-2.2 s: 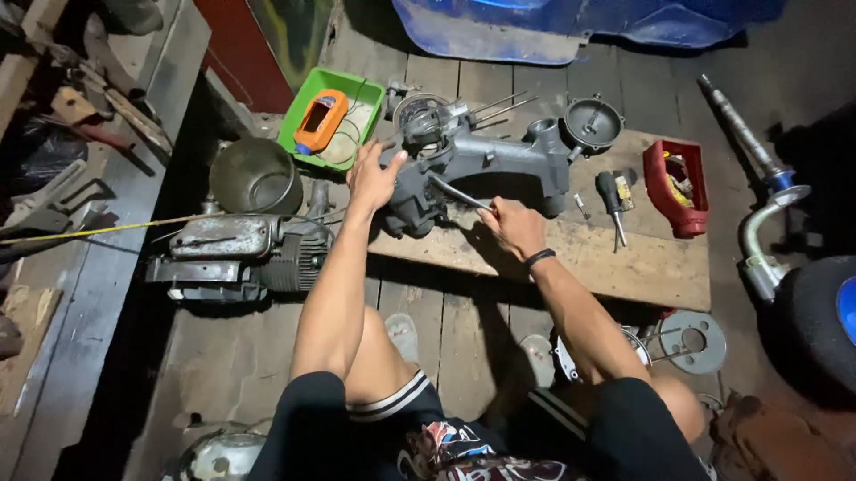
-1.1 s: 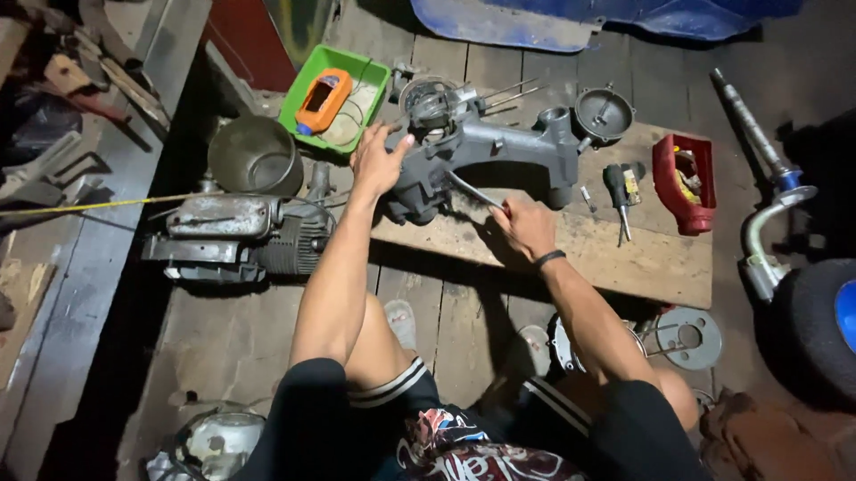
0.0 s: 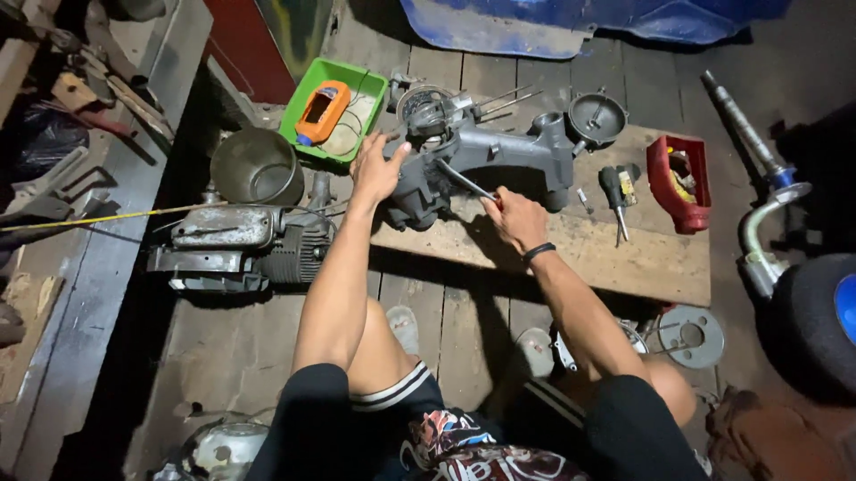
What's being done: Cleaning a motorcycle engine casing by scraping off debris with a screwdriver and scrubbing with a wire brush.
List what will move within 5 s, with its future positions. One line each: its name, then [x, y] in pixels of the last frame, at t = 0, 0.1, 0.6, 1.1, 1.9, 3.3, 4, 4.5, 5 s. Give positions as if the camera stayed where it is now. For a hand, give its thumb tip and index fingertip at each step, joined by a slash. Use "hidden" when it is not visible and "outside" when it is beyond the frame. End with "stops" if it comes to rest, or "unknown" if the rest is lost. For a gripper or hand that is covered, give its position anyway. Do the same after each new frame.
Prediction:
wire brush with red handle: [479, 191] [486, 207] [475, 194] [537, 182] [584, 183] [640, 171] [620, 162] [548, 147] [536, 149]
left hand: [408, 141]/[397, 134] [408, 139]/[397, 133] [409, 141]/[398, 133] [405, 139]/[393, 132] [394, 135]/[385, 127] [412, 140]/[398, 131] [405, 138]/[392, 129] [396, 134]/[383, 122] [330, 153]/[320, 142]
right hand: [484, 203]/[502, 207] [494, 218]/[511, 221] [483, 206]/[502, 211] [548, 197]/[569, 209] [591, 206]/[606, 199] [637, 198]/[640, 198] [622, 194]/[631, 193] [561, 189]/[565, 168] [548, 189]/[551, 169]

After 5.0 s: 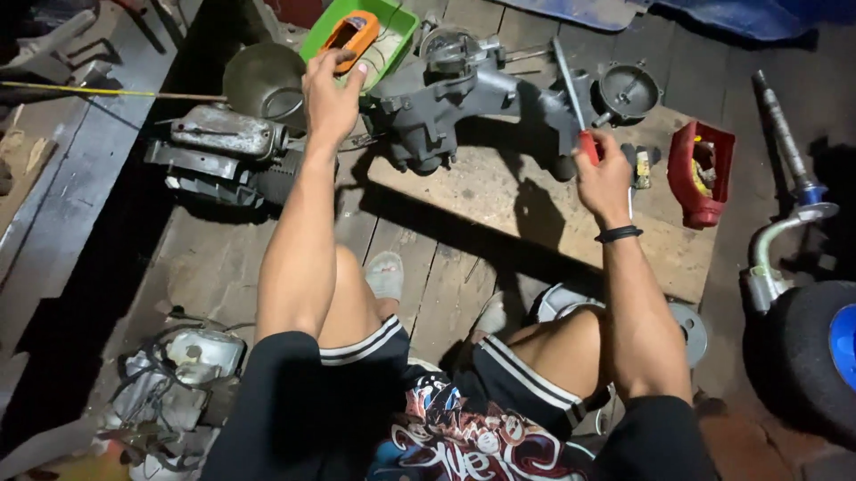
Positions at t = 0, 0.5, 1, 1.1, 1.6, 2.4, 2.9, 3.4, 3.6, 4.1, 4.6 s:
wire brush with red handle: [576, 107] [607, 90] [456, 190] [451, 188] [462, 133] [463, 132] [465, 154] [470, 173] [467, 112] [478, 184] [458, 173]
left hand: [361, 71]/[353, 57] [367, 80]/[364, 68] [385, 100]/[377, 91] [388, 98]/[377, 89] [389, 99]/[378, 90] [392, 103]/[376, 102] [389, 101]/[375, 98] [388, 98]/[376, 93] [389, 98]/[378, 94] [391, 103]/[371, 88] [393, 100]/[375, 94]
right hand: [580, 153]/[587, 133] [602, 134]/[593, 146] [449, 211]/[449, 211] [445, 215]/[445, 214] [459, 159]/[457, 164] [464, 159]/[462, 164] [468, 172]/[465, 183] [473, 186]/[471, 200] [471, 136]/[467, 150] [490, 203]/[510, 200] [474, 183]/[488, 175]

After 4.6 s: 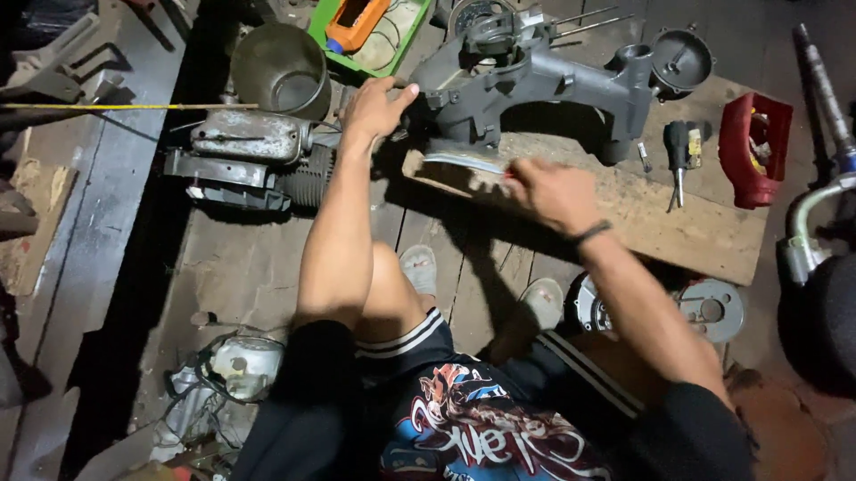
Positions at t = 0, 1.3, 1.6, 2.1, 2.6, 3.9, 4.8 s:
wire brush with red handle: [488, 167] [441, 161] [474, 164] [489, 165] [502, 167] [467, 162] [456, 166]
right hand: [506, 178]/[520, 167] [462, 173]/[478, 165] [491, 176]/[506, 171] [512, 176]/[527, 168] [526, 179]/[541, 169] [487, 178]/[502, 173] [478, 181]/[492, 175]

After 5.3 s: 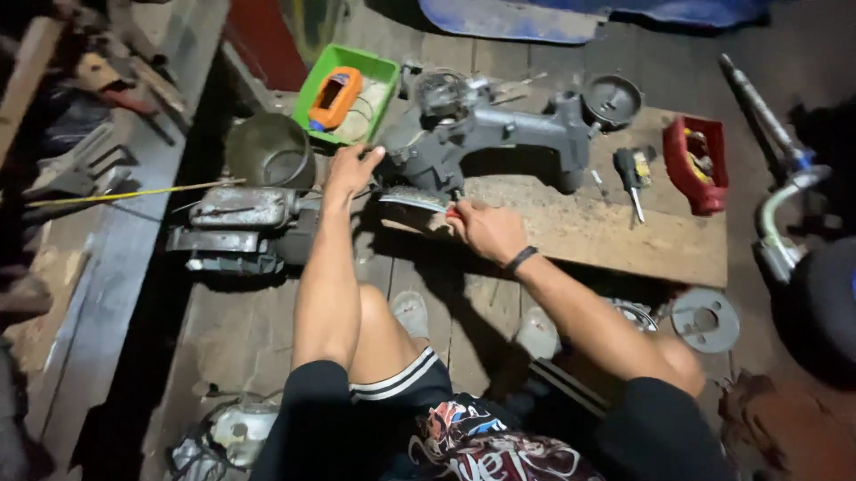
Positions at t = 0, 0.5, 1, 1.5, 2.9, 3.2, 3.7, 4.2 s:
wire brush with red handle: [433, 206] [458, 211] [687, 168] [617, 116] [564, 146] [566, 172] [568, 175] [567, 157]
left hand: [381, 149]/[368, 151] [378, 146]/[366, 148] [398, 120]/[386, 111] [426, 121]/[410, 112] [460, 136]/[428, 112] [462, 140]/[429, 109] [460, 153]/[435, 114] [463, 154]/[437, 118]
right hand: [451, 219]/[464, 215] [476, 223]/[482, 213] [668, 199]/[676, 203] [618, 146]/[611, 161] [564, 163]/[565, 177] [565, 189]/[564, 202] [566, 191]/[566, 205] [569, 176]/[567, 190]

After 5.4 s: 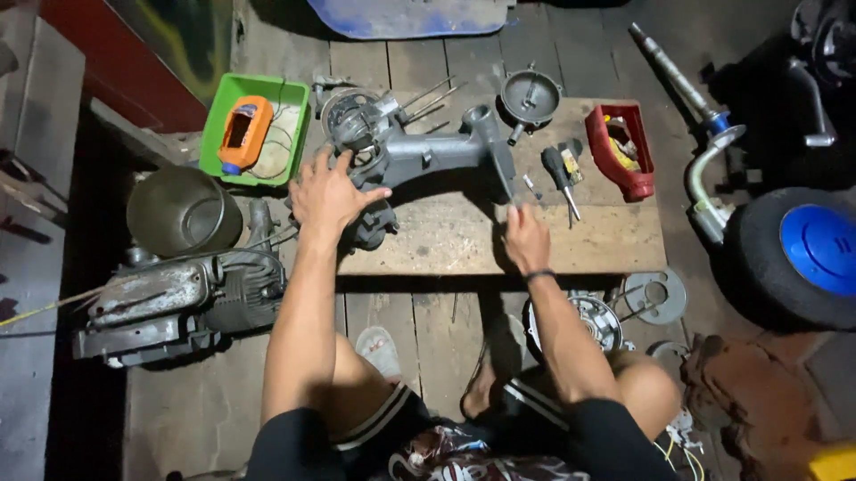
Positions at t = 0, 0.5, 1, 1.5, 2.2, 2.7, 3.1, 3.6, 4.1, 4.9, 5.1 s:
wire brush with red handle: [508, 191] [505, 192] [501, 176] [497, 157] [516, 186] [516, 195] [500, 161] [482, 145] [471, 142] [522, 161] [477, 136]
left hand: [392, 194]/[349, 152] [390, 195]/[353, 155] [390, 194]/[356, 153] [389, 196]/[367, 154] stops
right hand: [510, 208]/[516, 222] [504, 208]/[505, 224] [503, 197]/[502, 208] [500, 175]/[503, 195] [521, 203]/[534, 215] [520, 209]/[532, 226] [501, 178]/[512, 198] [486, 162]/[502, 181] [475, 157]/[492, 169] [521, 172]/[542, 182] [481, 152]/[503, 162]

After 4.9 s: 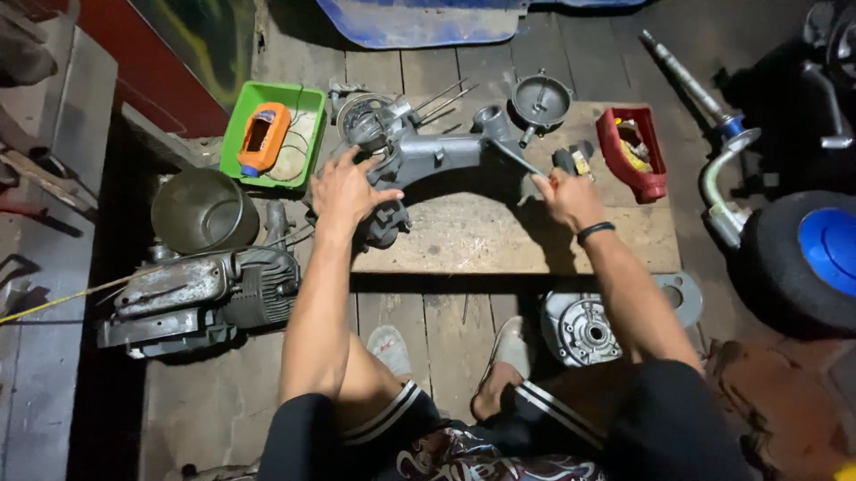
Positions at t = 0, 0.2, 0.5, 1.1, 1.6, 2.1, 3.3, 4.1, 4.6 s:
wire brush with red handle: [530, 167] [487, 142] [535, 187] [530, 197] [527, 198] [522, 194] [522, 185] [501, 145] [495, 143]
right hand: [529, 177]/[550, 188] [490, 157]/[511, 168] [540, 202]/[558, 211] [533, 209]/[550, 226] [526, 209]/[536, 233] [522, 202]/[531, 228] [519, 195]/[531, 218] [499, 160]/[508, 183] [496, 158]/[507, 176]

